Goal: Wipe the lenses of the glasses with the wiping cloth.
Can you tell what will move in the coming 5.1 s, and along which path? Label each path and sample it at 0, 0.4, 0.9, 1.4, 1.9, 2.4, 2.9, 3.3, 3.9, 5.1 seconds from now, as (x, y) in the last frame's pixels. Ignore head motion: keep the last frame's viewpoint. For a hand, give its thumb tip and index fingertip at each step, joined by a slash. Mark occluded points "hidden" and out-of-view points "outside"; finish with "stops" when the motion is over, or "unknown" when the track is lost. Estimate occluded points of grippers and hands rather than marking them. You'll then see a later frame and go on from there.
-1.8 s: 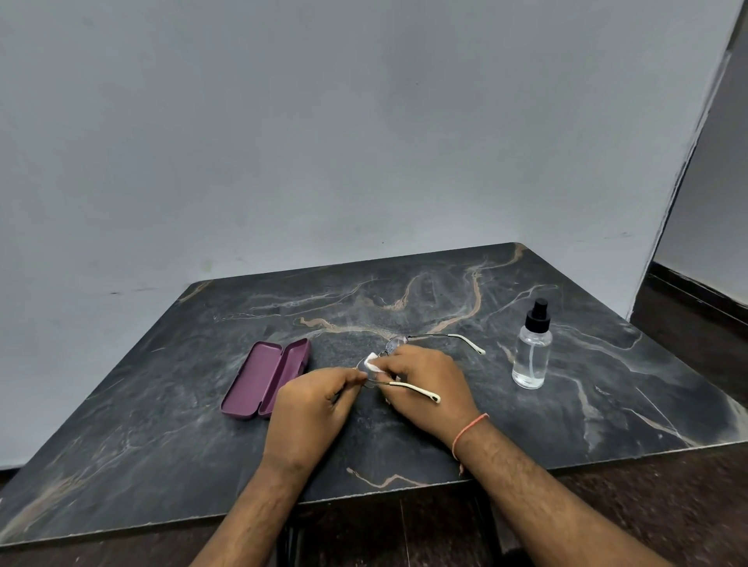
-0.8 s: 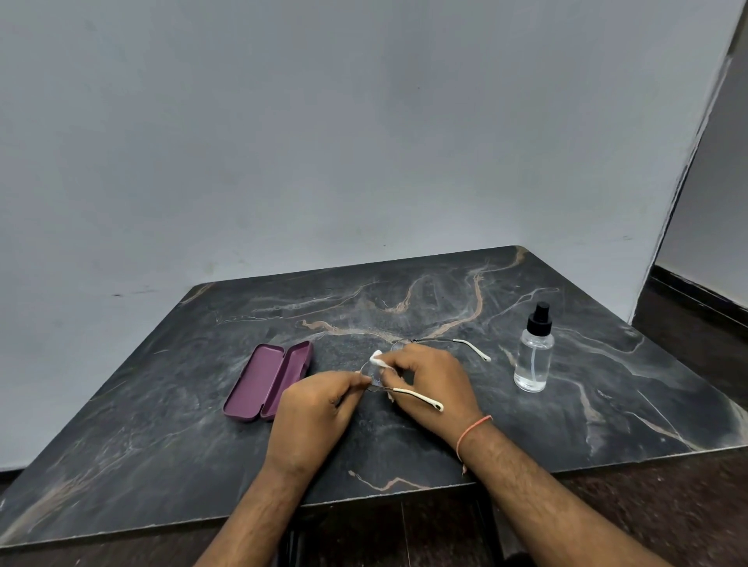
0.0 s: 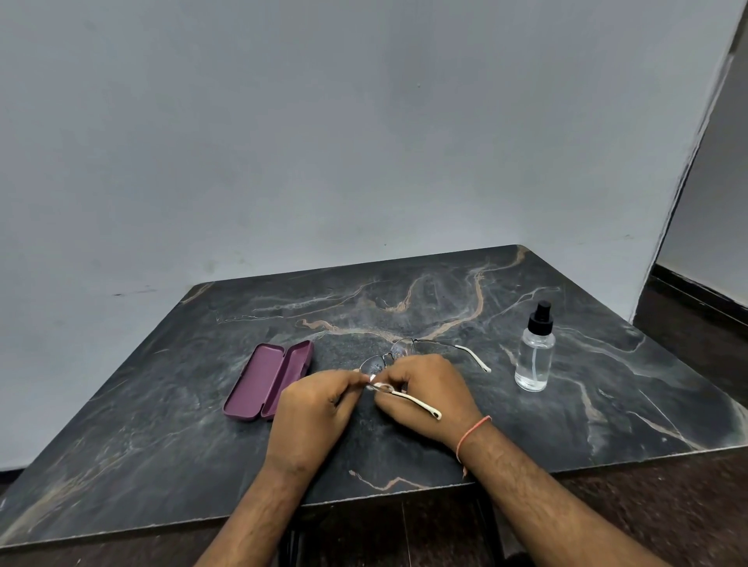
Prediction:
white wiping cloth: (376, 382) (376, 378) (376, 381) (381, 375) (374, 361) (378, 372) (375, 362) (380, 365) (371, 381) (404, 357)
right hand: (379, 385)/(372, 383) (376, 376)/(368, 374) (382, 384)/(379, 383) (382, 373)/(377, 374) (379, 363)/(377, 367) (385, 372)/(381, 375) (379, 364)/(380, 371) (387, 369)/(392, 377) (379, 386)/(369, 377) (415, 348)/(408, 354)

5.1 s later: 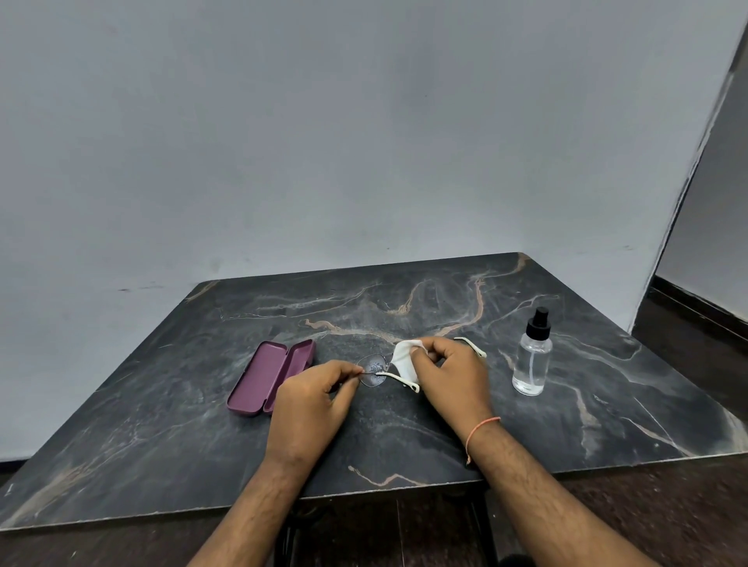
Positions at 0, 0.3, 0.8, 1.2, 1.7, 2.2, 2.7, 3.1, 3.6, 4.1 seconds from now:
right hand: (416, 350)/(409, 355) (428, 348)/(425, 364) (417, 348)/(417, 351) (408, 361)/(405, 364) (407, 364)/(398, 361) (419, 363)/(428, 377) (418, 354)/(416, 352) (413, 357)/(408, 351) (411, 367)/(412, 368) (421, 362)/(429, 374)

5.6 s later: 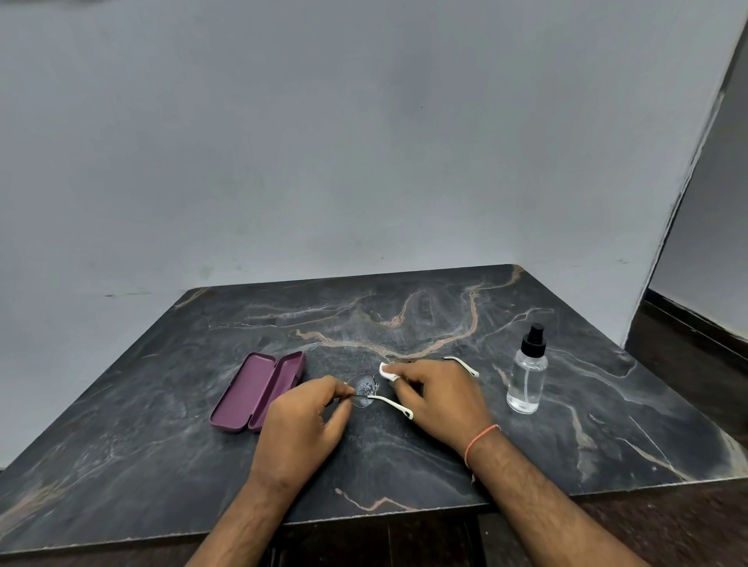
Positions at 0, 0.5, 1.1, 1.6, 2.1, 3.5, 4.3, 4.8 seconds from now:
wire-rimmed glasses: (378, 381) (378, 379) (371, 373) (344, 340) (386, 323) (393, 327) (392, 379) (381, 368)
white wiping cloth: (387, 372) (403, 381) (400, 382) (404, 385) (430, 367) (447, 344) (432, 370) (424, 384)
left hand: (346, 407)/(350, 398) (345, 405)/(349, 395) (335, 394)/(338, 386) (307, 366)/(302, 363) (367, 362)/(362, 357) (301, 384)/(305, 351) (360, 406)/(364, 415) (344, 388)/(345, 402)
right hand: (398, 375)/(383, 362) (408, 379)/(412, 391) (400, 379)/(410, 390) (404, 378)/(401, 393) (420, 365)/(421, 375) (430, 328)/(429, 324) (397, 383)/(405, 382) (398, 364)/(393, 356)

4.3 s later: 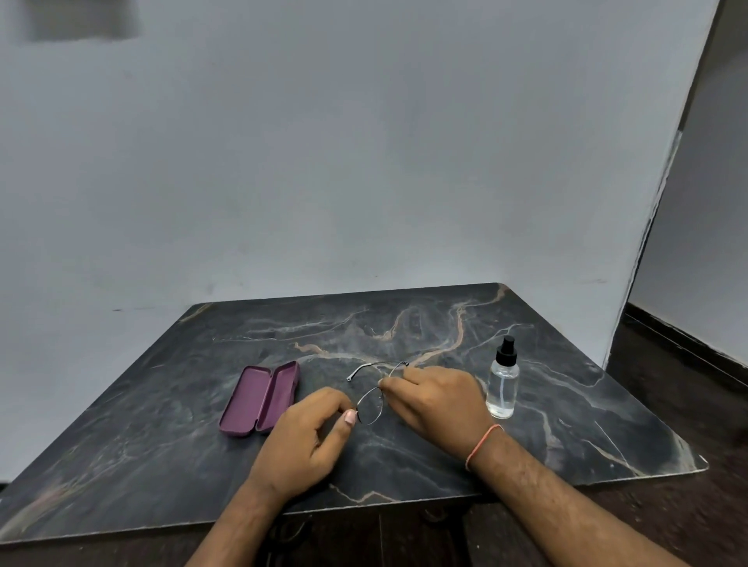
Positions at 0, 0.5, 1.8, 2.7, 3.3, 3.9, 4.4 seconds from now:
wire-rimmed glasses: (381, 385) (371, 375) (355, 368) stops
white wiping cloth: (416, 376) (409, 389) (357, 379) (354, 382) (337, 398) (353, 394) (350, 392)
left hand: (352, 408)/(356, 416) (338, 393)/(339, 405) (329, 386)/(335, 402) (328, 382)/(335, 400) (325, 382)/(335, 397) (317, 377)/(327, 392) (321, 380)/(328, 397)
right hand: (386, 388)/(392, 387) (387, 372)/(382, 364) (363, 380)/(357, 367) (359, 383)/(354, 369) (348, 401)/(340, 392) (359, 395)/(353, 390) (354, 394)/(344, 381)

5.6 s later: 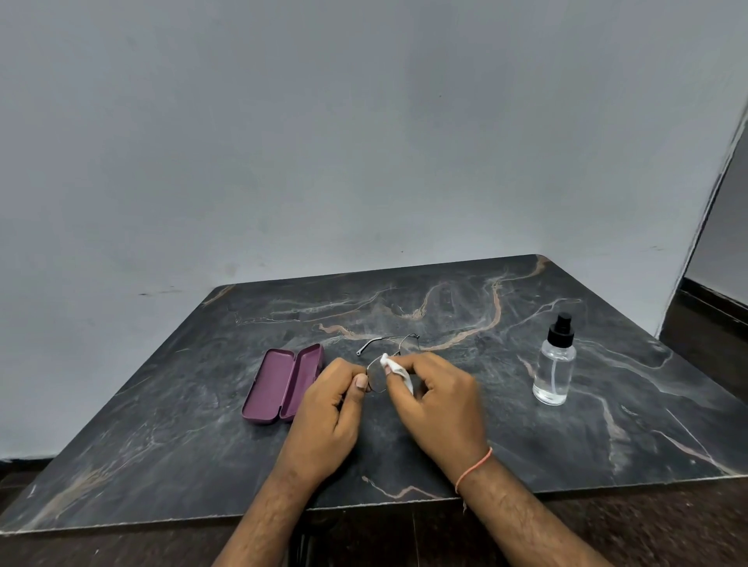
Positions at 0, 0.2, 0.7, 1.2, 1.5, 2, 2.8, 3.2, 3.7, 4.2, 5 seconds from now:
white wiping cloth: (395, 369) (382, 386) (396, 375) (441, 346) (425, 357) (411, 360) (406, 372) (410, 379) (425, 365) (417, 366) (408, 374)
left hand: (363, 372)/(369, 391) (356, 368)/(366, 387) (347, 365)/(355, 385) (349, 372)/(350, 396) (349, 371)/(349, 396) (350, 371)/(352, 394) (345, 367)/(351, 389) (342, 366)/(350, 389) (342, 368)/(348, 391) (347, 369)/(351, 393) (350, 371)/(353, 394)
right hand: (393, 370)/(390, 368) (382, 384)/(378, 381) (392, 377)/(387, 367) (436, 347)/(432, 341) (424, 359)/(417, 347) (414, 366)/(406, 351) (411, 375)/(403, 366) (411, 380)/(409, 377) (422, 365)/(421, 362) (414, 366)/(409, 358) (410, 375)/(403, 365)

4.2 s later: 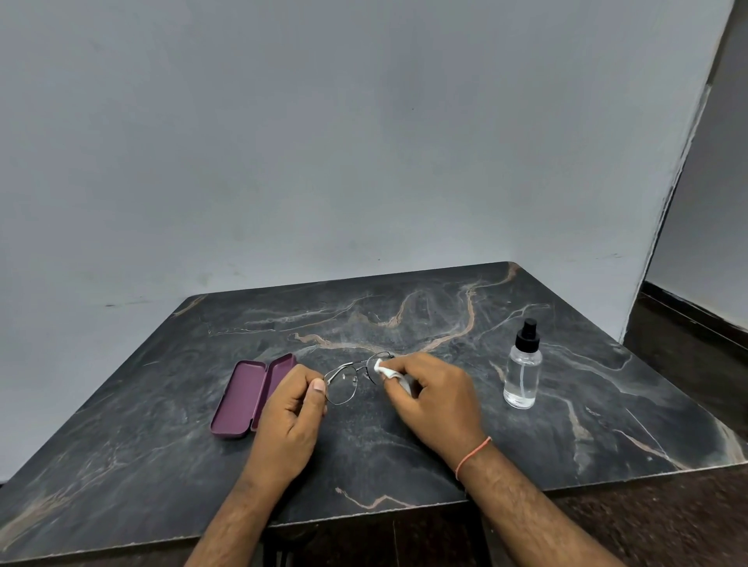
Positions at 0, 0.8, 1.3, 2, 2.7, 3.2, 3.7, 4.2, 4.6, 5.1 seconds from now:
wire-rimmed glasses: (361, 368) (362, 375) (359, 367) (356, 366) (365, 373) (360, 369) (358, 360) (400, 393) stops
white wiping cloth: (390, 374) (382, 382) (400, 374) (401, 369) (387, 378) (382, 385) (413, 385) (452, 416) stops
left hand: (320, 379)/(325, 403) (323, 380)/(326, 404) (318, 378)/(324, 402) (315, 377)/(323, 400) (326, 381)/(332, 405) (324, 379)/(329, 402) (316, 378)/(329, 393) (361, 406)/(365, 417) (367, 414)/(369, 418) (363, 411)/(374, 400)
right hand: (388, 374)/(383, 366) (384, 383)/(377, 373) (395, 372)/(391, 369) (395, 369)/(394, 371) (385, 376)/(380, 369) (384, 384)/(379, 381) (412, 371)/(411, 384) (449, 394)/(449, 401) (445, 397)/(444, 400) (442, 397)/(440, 395)

